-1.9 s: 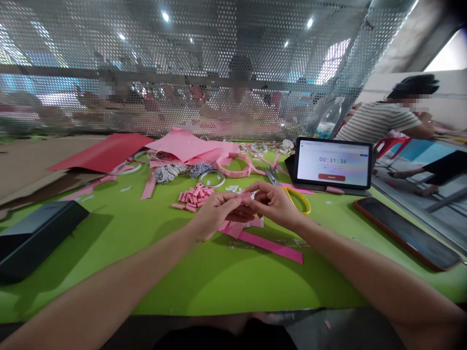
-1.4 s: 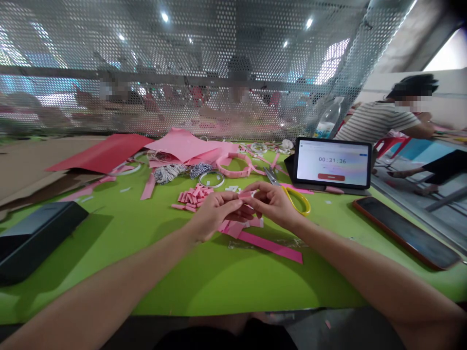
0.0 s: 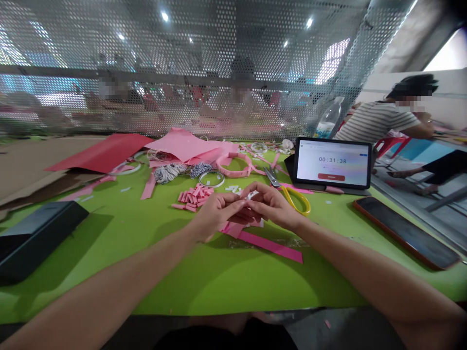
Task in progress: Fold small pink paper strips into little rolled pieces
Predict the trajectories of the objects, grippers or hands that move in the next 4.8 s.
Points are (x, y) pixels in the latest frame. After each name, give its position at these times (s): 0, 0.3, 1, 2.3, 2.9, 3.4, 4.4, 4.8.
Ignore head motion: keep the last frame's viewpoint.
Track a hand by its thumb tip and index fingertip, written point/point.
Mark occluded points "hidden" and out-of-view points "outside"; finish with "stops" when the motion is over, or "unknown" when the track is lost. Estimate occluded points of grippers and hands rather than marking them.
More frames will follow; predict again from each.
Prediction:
left hand: (248, 205)/(256, 207) (246, 202)/(253, 205) (248, 205)/(249, 210) (244, 202)/(245, 213) (242, 200)/(242, 213) (238, 195)/(239, 196) (228, 196)/(229, 199) (234, 214)/(236, 213)

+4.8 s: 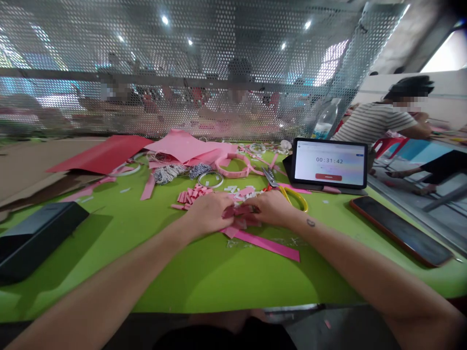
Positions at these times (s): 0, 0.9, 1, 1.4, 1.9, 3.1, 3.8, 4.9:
small pink paper strip: (239, 209) (235, 200) (236, 215) (241, 208) (241, 213) (241, 217) (238, 202) (238, 196)
left hand: (232, 214)/(234, 213) (240, 204)/(242, 195) (239, 201)/(239, 193) (241, 204)/(241, 203) (242, 211)/(248, 209) (242, 215)/(244, 215) (237, 199)/(237, 200) (240, 200)/(242, 197)
right hand: (249, 214)/(245, 207) (243, 200)/(246, 210) (245, 203)/(247, 211) (246, 198)/(253, 202) (246, 208)/(250, 211) (249, 212)/(255, 219) (258, 193)/(266, 203) (246, 206)/(243, 201)

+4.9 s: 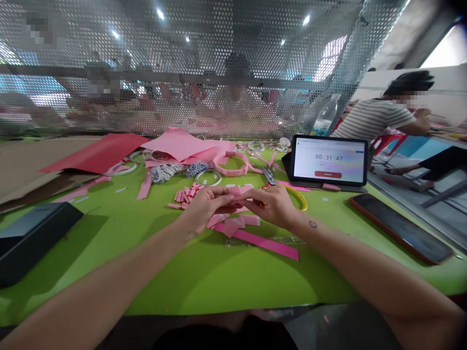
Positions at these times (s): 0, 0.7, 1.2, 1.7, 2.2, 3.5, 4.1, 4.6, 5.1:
left hand: (238, 198)/(241, 196) (240, 199)/(242, 198) (240, 198)/(241, 199) (236, 198)/(242, 200) (239, 199)/(245, 202) (240, 200)/(249, 200) (242, 200)/(249, 203) (242, 201)/(249, 203) (241, 201)/(241, 201)
right hand: (245, 205)/(241, 200) (241, 201)/(244, 197) (244, 205)/(239, 197) (243, 203)/(243, 199) (243, 200)/(245, 189) (243, 201)/(241, 198) (243, 201)/(240, 196) (242, 202)/(241, 197) (240, 213)/(235, 197)

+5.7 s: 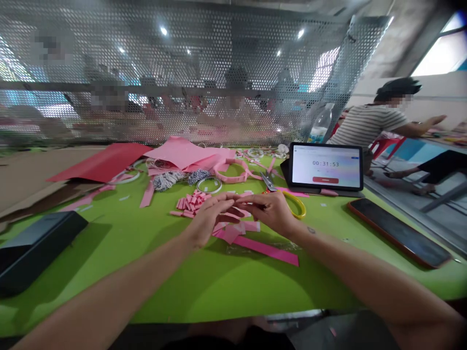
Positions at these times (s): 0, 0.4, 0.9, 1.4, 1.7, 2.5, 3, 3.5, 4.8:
left hand: (237, 202)/(244, 200) (240, 206)/(244, 203) (241, 208)/(244, 205) (239, 207)/(242, 202) (239, 207)/(242, 201) (203, 193)/(203, 189) (193, 194)/(196, 194) (220, 194)/(221, 194) (236, 205)/(236, 197)
right hand: (243, 208)/(237, 203) (242, 210)/(237, 207) (242, 211)/(237, 207) (242, 210)/(240, 211) (241, 211)/(240, 210) (249, 202)/(248, 199) (249, 214)/(253, 216) (251, 204)/(252, 206) (248, 204)/(258, 208)

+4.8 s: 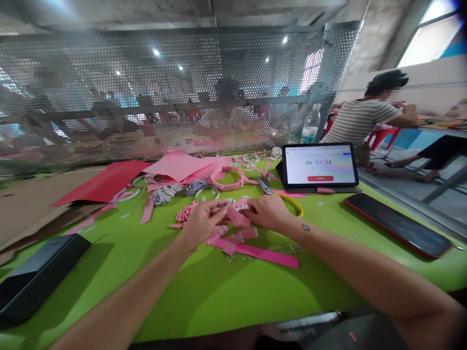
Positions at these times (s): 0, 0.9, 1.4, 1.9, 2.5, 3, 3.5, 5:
small pink paper strip: (236, 216) (236, 218) (236, 226) (236, 227) (236, 227) (228, 210) (231, 209) (232, 212)
left hand: (231, 213)/(232, 205) (234, 218)/(235, 217) (236, 223)/(238, 227) (239, 226)/(238, 231) (239, 224)/(238, 230) (229, 209)/(227, 207) (234, 214)/(235, 213) (234, 215)/(239, 212)
right hand: (244, 210)/(255, 213) (240, 210)/(252, 216) (239, 220)/(245, 226) (241, 223)/(246, 233) (244, 222)/(249, 231) (252, 200)/(260, 209) (241, 220)/(241, 212) (241, 219)/(236, 214)

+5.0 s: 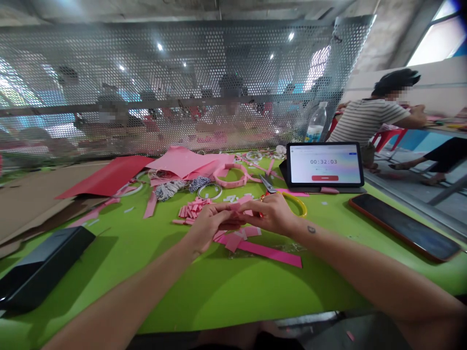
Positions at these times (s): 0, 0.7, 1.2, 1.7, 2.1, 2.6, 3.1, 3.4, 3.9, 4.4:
left hand: (238, 212)/(242, 209) (239, 213)/(246, 215) (238, 212)/(247, 215) (240, 215)/(247, 214) (239, 215)/(247, 214) (242, 217)/(250, 216) (239, 216)/(248, 215) (240, 213)/(248, 214) (241, 213)/(244, 217) (243, 215)/(246, 219)
right hand: (244, 217)/(240, 212) (243, 215)/(241, 212) (241, 213)/(238, 208) (240, 213)/(236, 208) (243, 215)/(237, 211) (241, 214)/(240, 213) (239, 213)/(252, 222) (242, 212)/(250, 222) (244, 215)/(252, 223) (241, 217)/(240, 213)

